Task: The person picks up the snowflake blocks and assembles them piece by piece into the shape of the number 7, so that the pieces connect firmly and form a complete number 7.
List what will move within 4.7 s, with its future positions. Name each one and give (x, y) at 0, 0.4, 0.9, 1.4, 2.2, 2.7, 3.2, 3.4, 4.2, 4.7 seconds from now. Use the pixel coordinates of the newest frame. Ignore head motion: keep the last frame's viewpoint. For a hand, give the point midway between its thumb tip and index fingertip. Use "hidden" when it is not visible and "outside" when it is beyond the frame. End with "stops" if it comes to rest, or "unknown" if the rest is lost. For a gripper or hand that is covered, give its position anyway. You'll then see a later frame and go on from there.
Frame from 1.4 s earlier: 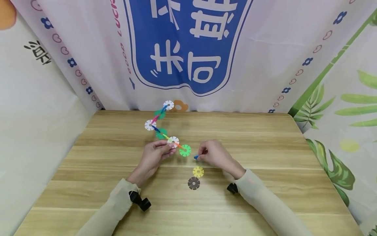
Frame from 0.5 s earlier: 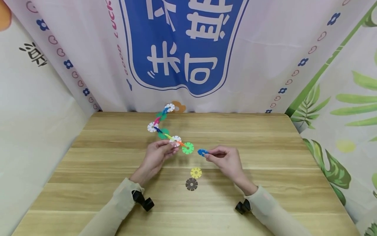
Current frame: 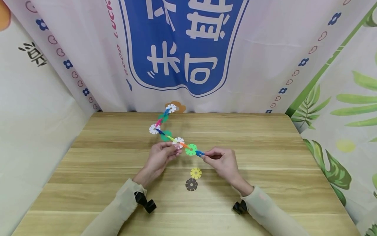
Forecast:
multicolored snowflake block chain: (170, 138) (168, 139) (167, 142) (169, 142) (169, 139) (162, 134) (155, 136) (156, 136) (160, 136) (159, 134)
blue snowflake block: (200, 153) (198, 154) (196, 156) (199, 153) (200, 149) (189, 152) (183, 152) (184, 153) (187, 153) (187, 150)
yellow snowflake block: (196, 173) (196, 173) (196, 173) (196, 173) (196, 173) (196, 173) (196, 173) (196, 173) (204, 176) (201, 157)
right hand: (197, 157) (195, 157) (193, 160) (196, 157) (197, 152) (190, 159) (190, 175) (190, 174) (198, 177) (197, 158)

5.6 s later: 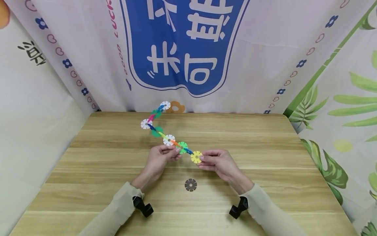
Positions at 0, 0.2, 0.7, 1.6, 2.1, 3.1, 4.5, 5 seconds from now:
multicolored snowflake block chain: (161, 135) (160, 139) (161, 141) (161, 140) (153, 138) (158, 138) stops
yellow snowflake block: (197, 157) (197, 158) (198, 161) (197, 160) (188, 154) (192, 157) stops
brown snowflake block: (190, 185) (190, 185) (190, 185) (190, 185) (191, 185) (191, 189) (201, 157) (201, 157)
left hand: (174, 150) (175, 153) (176, 157) (176, 156) (168, 151) (171, 152) stops
right hand: (194, 157) (195, 158) (196, 161) (194, 160) (187, 181) (186, 189) (198, 159) (198, 159)

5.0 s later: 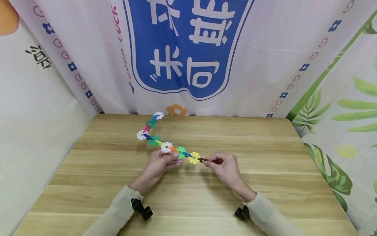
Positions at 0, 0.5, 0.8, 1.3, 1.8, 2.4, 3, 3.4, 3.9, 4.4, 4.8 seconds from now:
multicolored snowflake block chain: (159, 143) (160, 143) (160, 144) (158, 142) (158, 142) (159, 147) (161, 141) (166, 141) (171, 139) (175, 139) (184, 143)
blue snowflake block: (187, 155) (188, 154) (188, 155) (187, 154) (189, 153) (189, 153) (187, 156) (191, 163) (192, 159) (192, 163) (195, 170)
yellow snowflake block: (194, 158) (195, 158) (195, 158) (194, 157) (196, 155) (196, 155) (194, 160) (197, 169) (199, 164) (197, 170) (198, 180)
brown snowflake block: (203, 160) (203, 160) (203, 160) (202, 159) (204, 157) (204, 156) (200, 163) (205, 175) (204, 171) (202, 178) (202, 189)
left hand: (173, 155) (174, 156) (174, 157) (173, 155) (174, 154) (175, 157) (173, 155) (178, 159) (167, 144) (169, 138) (177, 143)
right hand: (199, 162) (199, 163) (199, 163) (199, 163) (200, 159) (201, 160) (195, 161) (193, 168) (194, 169) (191, 167) (190, 162)

